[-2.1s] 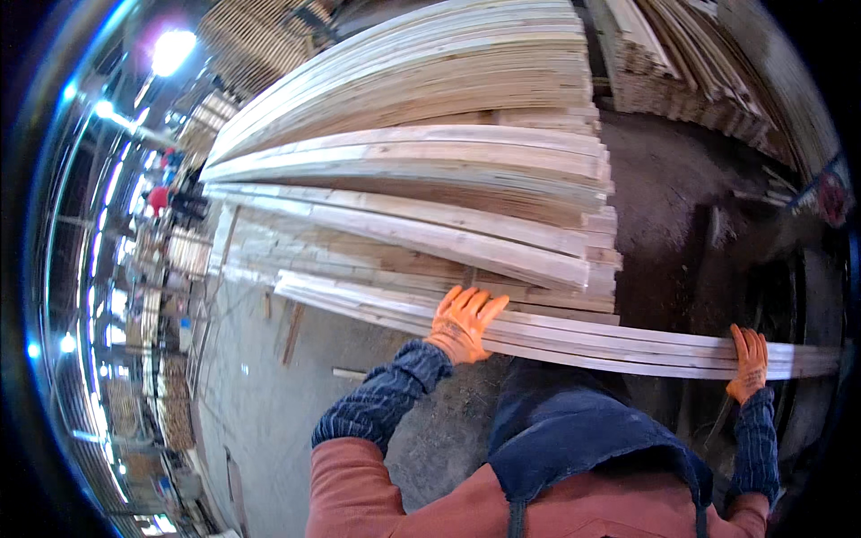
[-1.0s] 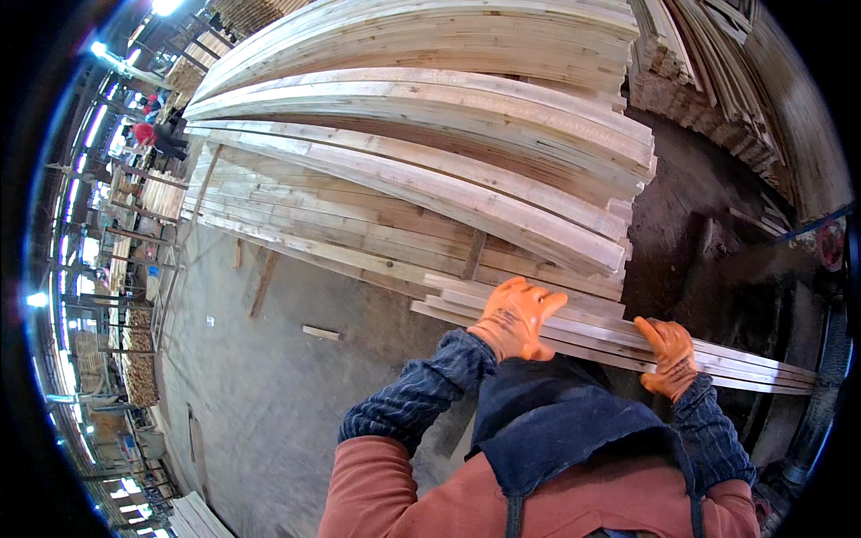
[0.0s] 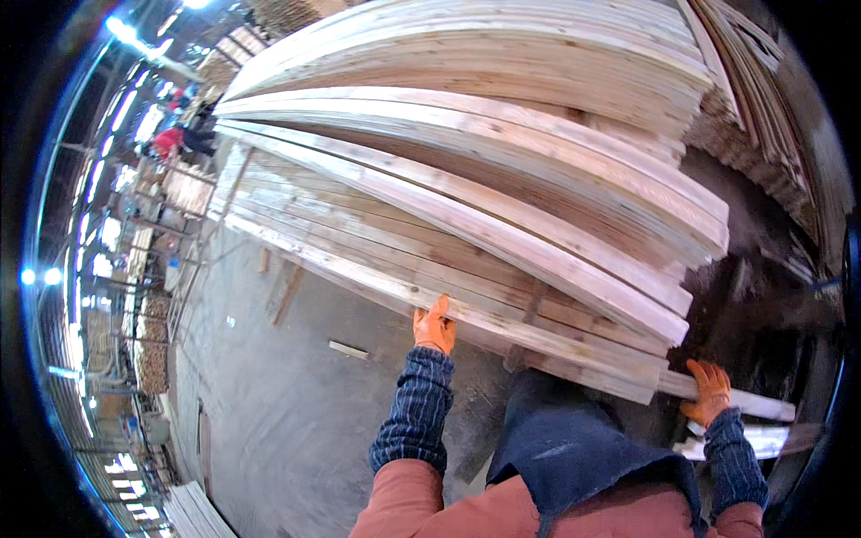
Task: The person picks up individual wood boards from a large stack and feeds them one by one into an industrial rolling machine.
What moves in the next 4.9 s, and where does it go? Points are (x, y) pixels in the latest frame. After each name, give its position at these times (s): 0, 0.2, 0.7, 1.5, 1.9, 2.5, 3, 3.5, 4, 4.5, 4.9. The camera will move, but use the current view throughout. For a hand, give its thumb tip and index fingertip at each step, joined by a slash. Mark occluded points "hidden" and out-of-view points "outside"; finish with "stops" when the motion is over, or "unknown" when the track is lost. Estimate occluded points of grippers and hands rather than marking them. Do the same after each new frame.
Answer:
long pale wood board: (464, 313) (414, 296) (408, 200) (502, 238) (480, 229) (480, 229) hidden hidden hidden hidden hidden
bundle of pale wood boards: (484, 128) (484, 128) (484, 128) (484, 128) (484, 128) (492, 166) (450, 148) (450, 173) (415, 201) (469, 231) (625, 333)
left hand: (443, 300)/(432, 294) (389, 287)/(379, 274) (442, 205)/(438, 209) (413, 178)/(416, 184) (405, 183)/(385, 169) (472, 142)/(468, 133) (477, 176)/(463, 134) (498, 185)/(484, 154) (578, 318)/(588, 308) (389, 215)/(411, 164) (438, 266)/(448, 212)
right hand: (684, 408)/(694, 363) (690, 399)/(695, 364) (633, 338)/(637, 290) (626, 295)/(641, 252) (647, 287)/(665, 251) (720, 244)/(723, 247) (705, 222)/(707, 195) (669, 179)/(667, 158) (468, 248)/(461, 198) (693, 414)/(696, 341) (709, 419)/(715, 377)

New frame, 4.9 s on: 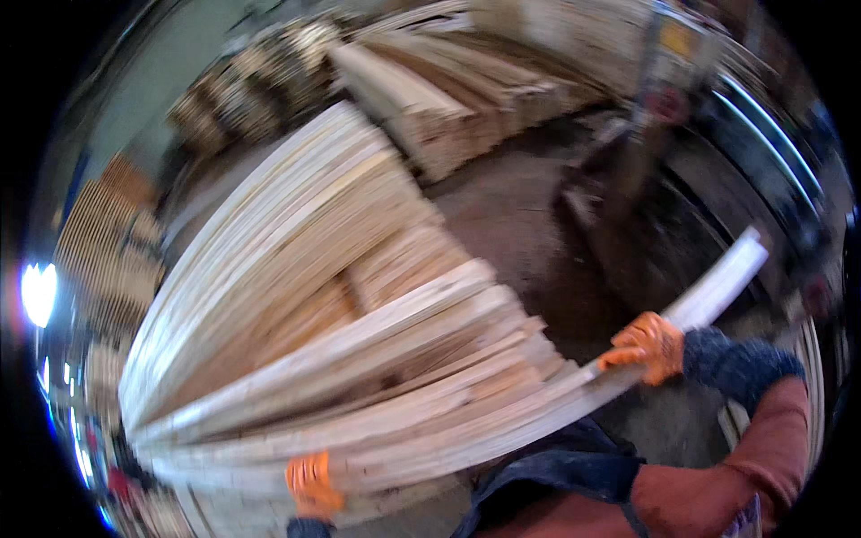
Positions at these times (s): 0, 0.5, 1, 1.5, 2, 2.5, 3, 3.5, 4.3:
bundle of pale wood boards: (491, 430) (687, 343) (611, 401) (572, 432) (562, 455) (579, 372) stops
long pale wood board: hidden hidden hidden hidden (316, 391) (320, 402) (319, 377) (345, 431) (335, 407)
bundle of pale wood boards: hidden hidden (338, 426) (338, 426) (338, 426) (338, 426) (338, 426) (338, 426) (361, 451)
left hand: (354, 486)/(322, 456) (484, 480)/(458, 459) (611, 418)/(596, 374) (508, 482)/(486, 449) (465, 504)/(432, 473) (370, 470)/(329, 459) (308, 388)/(300, 379) (272, 440)/(253, 454) (324, 446)/(336, 451)
right hand: (638, 374)/(602, 361) (695, 311)/(672, 290) (664, 355)/(632, 338) (648, 334)/(630, 312) (520, 348)/(510, 331) (547, 304)/(541, 299) (545, 279)/(544, 256) (538, 352)/(545, 327) (520, 379)/(508, 338)

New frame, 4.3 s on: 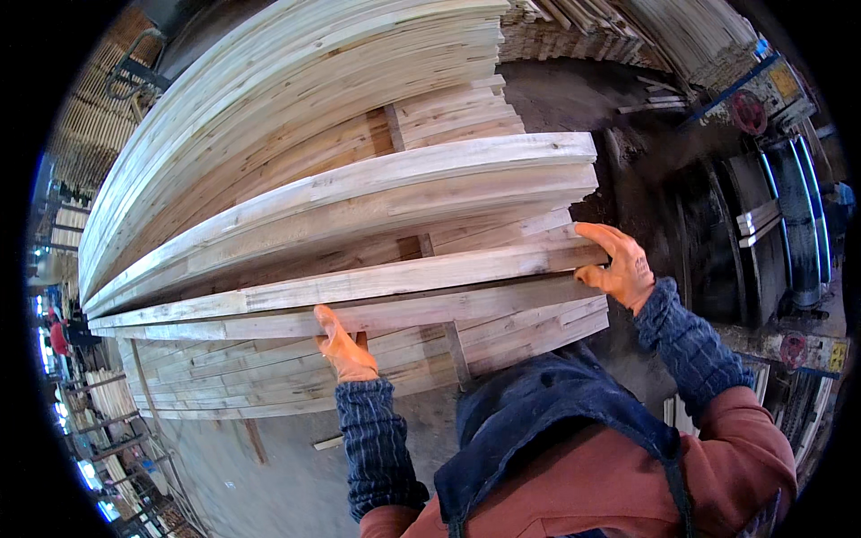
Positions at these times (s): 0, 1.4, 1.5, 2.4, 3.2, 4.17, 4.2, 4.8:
bundle of pale wood boards: (370, 317) (319, 365) (359, 360) (644, 321) (686, 303) (611, 341) (619, 334) (750, 264)
bundle of pale wood boards: hidden hidden hidden hidden hidden (390, 280) (390, 280) (295, 296)
left hand: (316, 307)/(321, 315) (500, 371)/(500, 347) (475, 385)/(474, 369) (456, 373)/(441, 341) (514, 380)/(500, 332) (479, 400)/(459, 358) (480, 398)/(461, 356) (448, 325)/(403, 304)
right hand: (583, 272)/(583, 223) (402, 388)/(369, 334) (452, 382)/(417, 338) (697, 315)/(686, 276) (683, 304)/(676, 269) (668, 325)/(655, 292) (667, 323)/(655, 289) (522, 270)/(497, 217)

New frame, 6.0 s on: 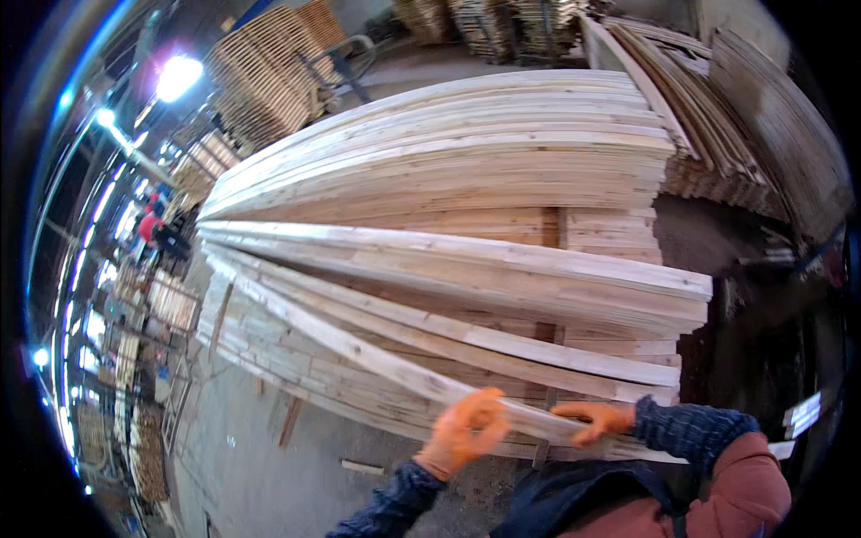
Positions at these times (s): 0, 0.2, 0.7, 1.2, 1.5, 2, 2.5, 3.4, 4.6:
bundle of pale wood boards: (424, 383) (526, 417) (663, 458) (760, 429) (789, 427) (767, 436) (712, 457) (725, 452) (807, 397)
bundle of pale wood boards: (451, 249) (451, 249) (451, 249) (451, 249) (451, 249) (451, 249) (451, 249) (451, 249) (430, 333)
left hand: (506, 426)/(499, 398) (424, 414)/(422, 369) (434, 425)/(435, 388) (600, 440)/(601, 417) (671, 466)/(682, 420) (590, 460)/(600, 426) (663, 468)/(677, 422) (618, 451)/(617, 411) (552, 365)/(554, 352)
right hand: (574, 446)/(550, 414) (642, 471)/(624, 427) (681, 479)/(674, 436) (741, 442)/(755, 391) (692, 448)/(698, 415) (749, 439)/(762, 397) (694, 465)/(693, 429) (690, 322)/(713, 262) (576, 364)/(554, 337)

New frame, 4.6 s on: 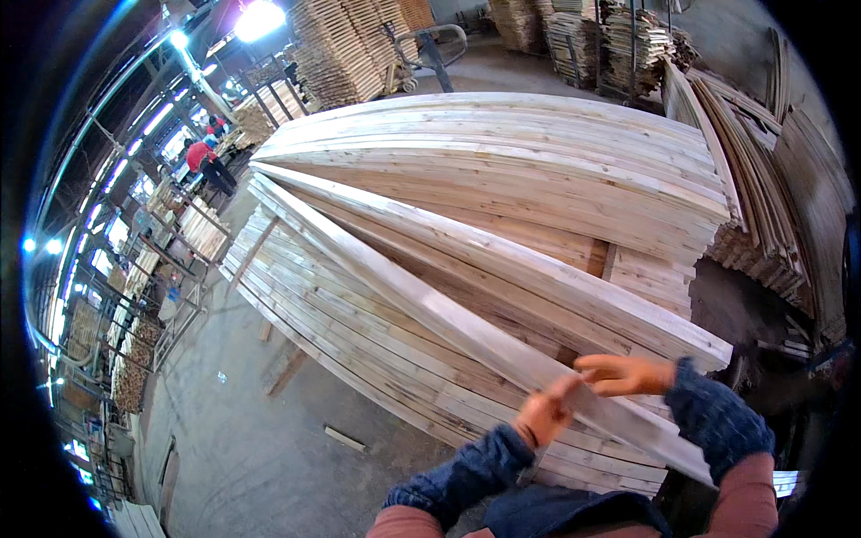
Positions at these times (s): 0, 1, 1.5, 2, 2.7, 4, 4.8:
bundle of pale wood boards: (464, 327) (655, 464) (730, 497) (736, 508) (666, 498) (742, 485) (742, 485)
bundle of pale wood boards: hidden (585, 283) (585, 283) (585, 283) (585, 283) (530, 271) (505, 258)
left hand: (568, 390)/(573, 378) (461, 381)/(475, 350) (578, 475)/(604, 448) (641, 516)/(664, 478) (627, 514)/(653, 474) (534, 291)/(524, 288) (479, 266)/(508, 266)
right hand: (594, 394)/(579, 363) (662, 515)/(672, 464) (704, 510)/(736, 462) (701, 512)/(713, 479) (666, 522)/(679, 482) (690, 369)/(702, 350) (725, 369)/(733, 350)

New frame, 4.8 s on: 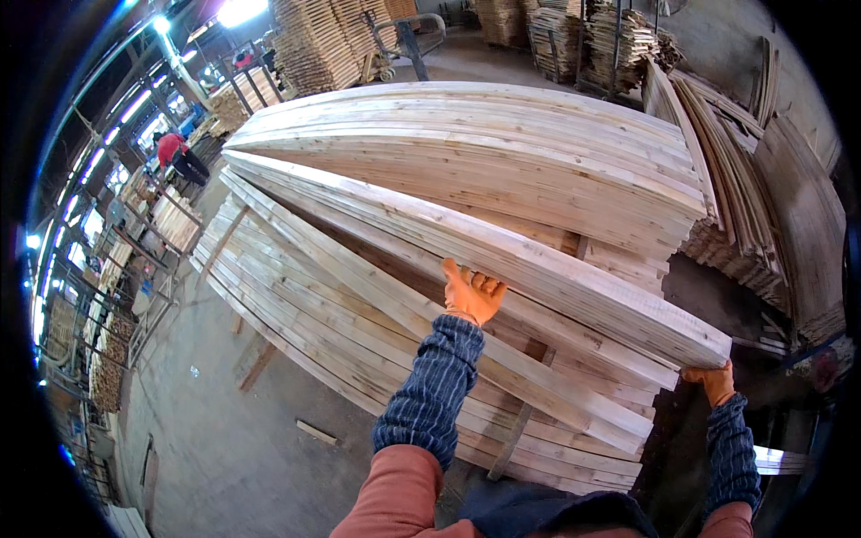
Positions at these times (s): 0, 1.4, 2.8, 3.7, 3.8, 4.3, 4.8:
bundle of pale wood boards: (471, 249) (433, 350) (716, 515) (722, 514) (723, 508) (661, 514) (663, 505)
left hand: (444, 257)/(474, 257) (500, 382)/(505, 368) (526, 457)/(547, 435) (518, 485)/(539, 439) (529, 484)/(553, 441) (545, 499)/(566, 454) (559, 494)/(581, 454)
right hand: (699, 363)/(707, 344) (584, 379)/(566, 355) (685, 520)/(708, 479) (686, 511)/(715, 474) (675, 507)/(704, 471) (663, 521)/(676, 480) (632, 444)/(639, 414)

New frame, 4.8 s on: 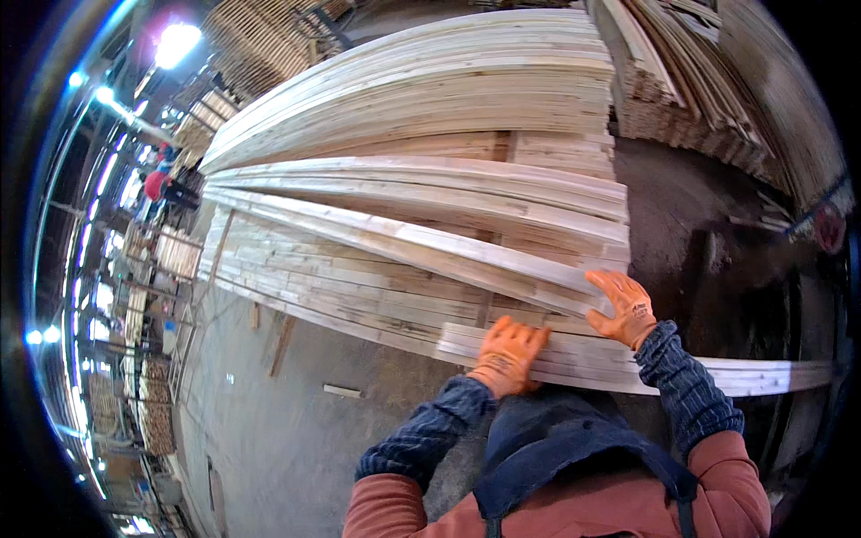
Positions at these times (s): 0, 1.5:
bundle of pale wood boards: (626, 367) (753, 328)
long pale wood board: (410, 253) (397, 277)
left hand: (532, 378)/(543, 329) (412, 288)/(434, 294)
right hand: (597, 312)/(592, 275) (508, 333)/(517, 299)

